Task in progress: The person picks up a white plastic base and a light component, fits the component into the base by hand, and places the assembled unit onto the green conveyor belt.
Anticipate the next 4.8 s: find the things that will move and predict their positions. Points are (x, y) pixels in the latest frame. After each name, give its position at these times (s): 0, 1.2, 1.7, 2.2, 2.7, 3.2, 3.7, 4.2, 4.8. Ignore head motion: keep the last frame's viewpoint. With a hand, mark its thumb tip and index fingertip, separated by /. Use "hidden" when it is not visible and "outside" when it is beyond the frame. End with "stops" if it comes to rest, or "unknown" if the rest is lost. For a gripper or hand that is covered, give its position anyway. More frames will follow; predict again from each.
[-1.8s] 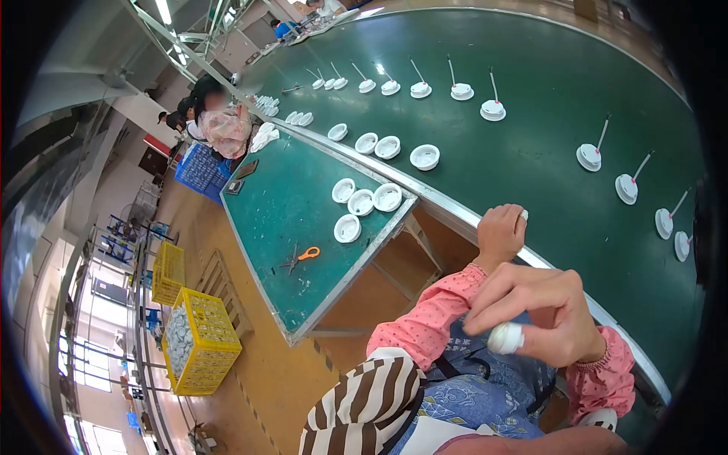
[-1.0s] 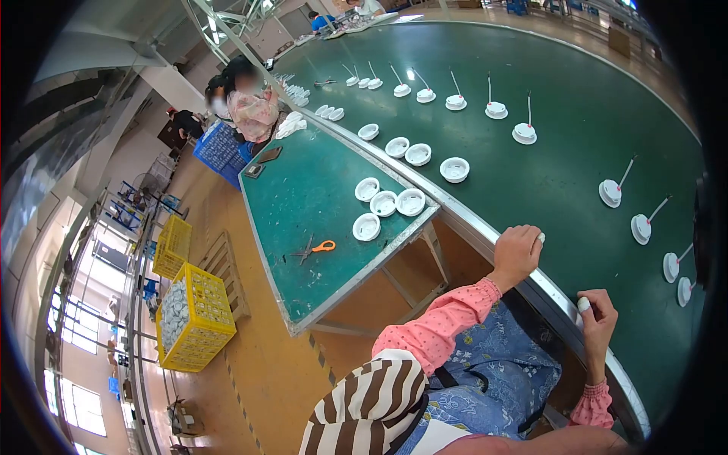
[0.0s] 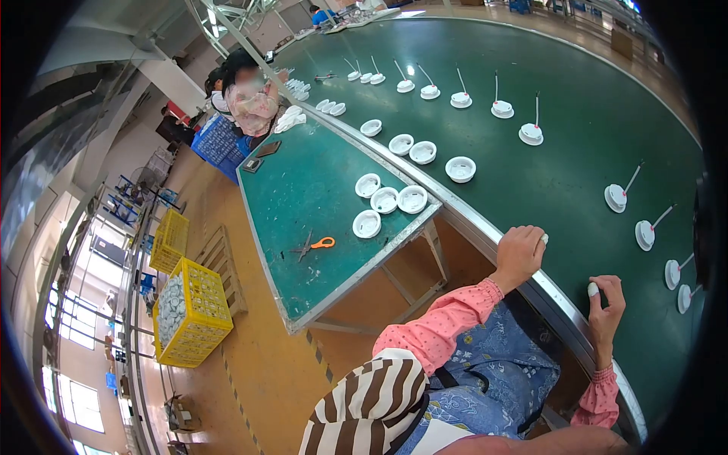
left hand: (543, 239)/(541, 237) (545, 242)/(543, 236) (558, 248)/(547, 240) (554, 246)/(545, 239) (558, 248)/(549, 241) (550, 237)/(557, 230) (583, 232)/(585, 236) (563, 228)/(561, 228) (562, 226)/(562, 228)
right hand: (596, 290)/(596, 283) (603, 294)/(602, 292) (603, 293)/(601, 291) (603, 295)/(601, 290) (602, 294)/(601, 289) (609, 296)/(609, 290) (612, 292)/(610, 292) (568, 266)/(567, 262) (575, 266)/(575, 261)

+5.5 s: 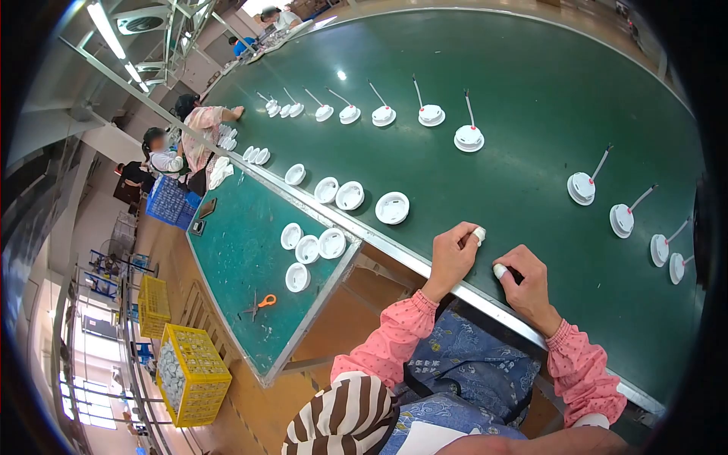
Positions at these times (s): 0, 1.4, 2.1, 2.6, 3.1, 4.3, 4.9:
left hand: (478, 233)/(479, 232) (476, 233)/(475, 232) (477, 232)/(475, 232) (477, 232)/(475, 231) (477, 236)/(478, 232) (541, 256)/(587, 272) (525, 307)/(551, 309)
right hand: (503, 270)/(500, 265) (503, 267)/(501, 263) (503, 267)/(500, 263) (510, 262)/(509, 259) (542, 304)/(539, 299) (620, 335)/(613, 295) (605, 295)/(608, 277)

